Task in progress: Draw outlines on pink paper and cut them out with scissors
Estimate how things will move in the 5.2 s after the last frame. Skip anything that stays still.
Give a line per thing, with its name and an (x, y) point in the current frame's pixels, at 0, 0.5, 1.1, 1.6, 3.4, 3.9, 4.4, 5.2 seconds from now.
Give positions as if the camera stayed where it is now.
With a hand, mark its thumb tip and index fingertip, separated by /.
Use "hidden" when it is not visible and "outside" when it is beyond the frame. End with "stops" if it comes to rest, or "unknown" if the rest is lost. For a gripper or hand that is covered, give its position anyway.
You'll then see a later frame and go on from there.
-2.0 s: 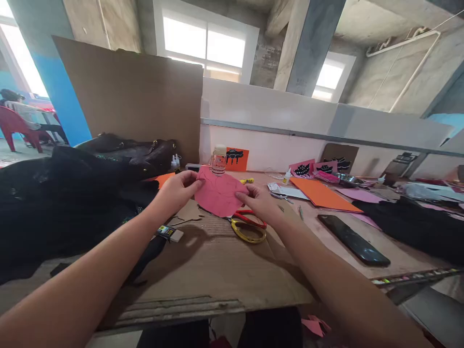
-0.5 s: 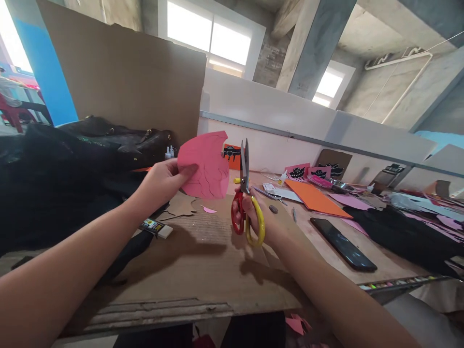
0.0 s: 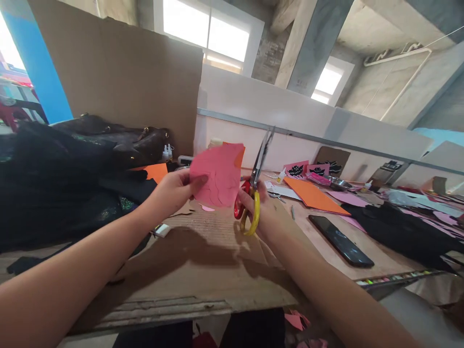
pink paper with drawn outlines: (217, 176) (191, 146) stops
scissors with red and yellow handles: (253, 188) (230, 206) stops
left hand: (210, 178)/(206, 186) (181, 148)/(181, 160) (181, 149)/(180, 161) (182, 149)/(182, 159) (181, 150)/(181, 160) (182, 150)/(182, 161) stops
right hand: (238, 191)/(243, 184) (219, 216)/(220, 207) (218, 221)/(220, 212) (218, 220)/(221, 212) stops

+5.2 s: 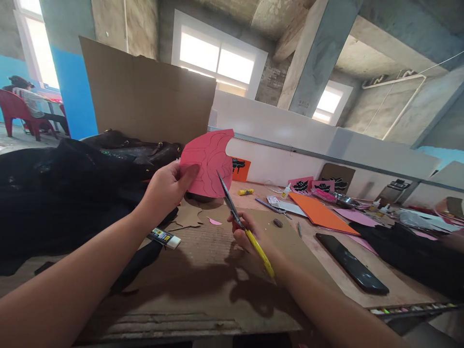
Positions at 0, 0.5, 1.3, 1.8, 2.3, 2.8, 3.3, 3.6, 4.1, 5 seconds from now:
right hand: (230, 230)/(231, 225) (229, 228)/(230, 225) (231, 227)/(231, 225) (232, 227)/(233, 229) stops

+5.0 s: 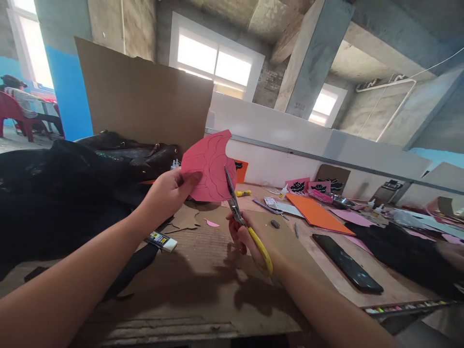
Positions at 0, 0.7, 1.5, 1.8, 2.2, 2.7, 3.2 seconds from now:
right hand: (232, 227)/(229, 224) (237, 224)/(232, 227) (238, 224)/(233, 229) (238, 223)/(231, 228) (239, 222)/(232, 227) (241, 220)/(231, 223) (241, 219)/(232, 223)

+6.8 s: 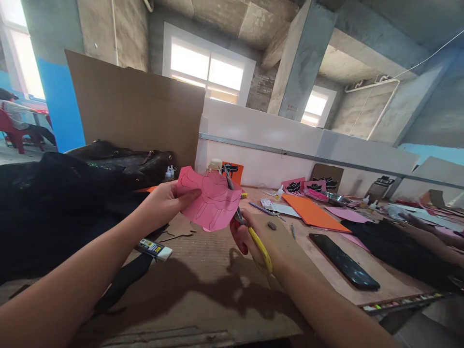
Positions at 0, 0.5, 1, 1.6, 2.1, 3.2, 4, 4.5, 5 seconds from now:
left hand: (205, 191)/(201, 201) (207, 192)/(204, 201) (206, 193)/(205, 201) (208, 197)/(205, 205) (208, 199)/(204, 209) (210, 200)/(205, 212) (208, 198)/(204, 209) (207, 195)/(202, 205) (203, 189)/(198, 200)

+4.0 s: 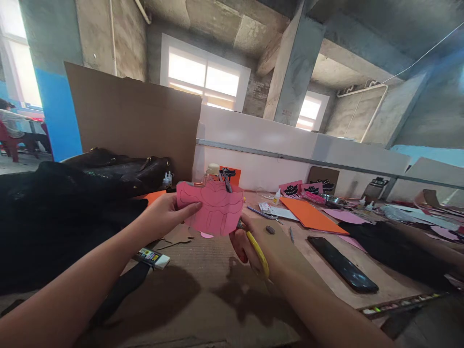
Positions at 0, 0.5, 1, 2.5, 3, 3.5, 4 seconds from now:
left hand: (205, 204)/(201, 216) (204, 201)/(199, 211) (200, 196)/(195, 206) (201, 197)/(198, 204) stops

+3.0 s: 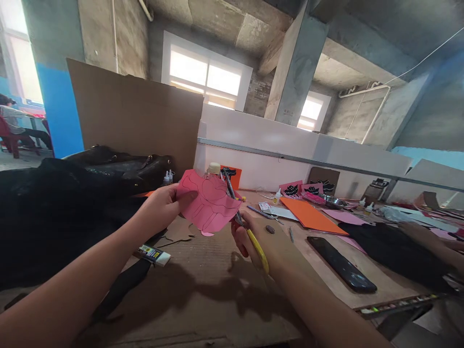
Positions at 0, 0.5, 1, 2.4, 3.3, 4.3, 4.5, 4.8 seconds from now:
pink paper with drawn outlines: (208, 202) (209, 203) (208, 203) (208, 203) (205, 200) (204, 196) (202, 193) (201, 193)

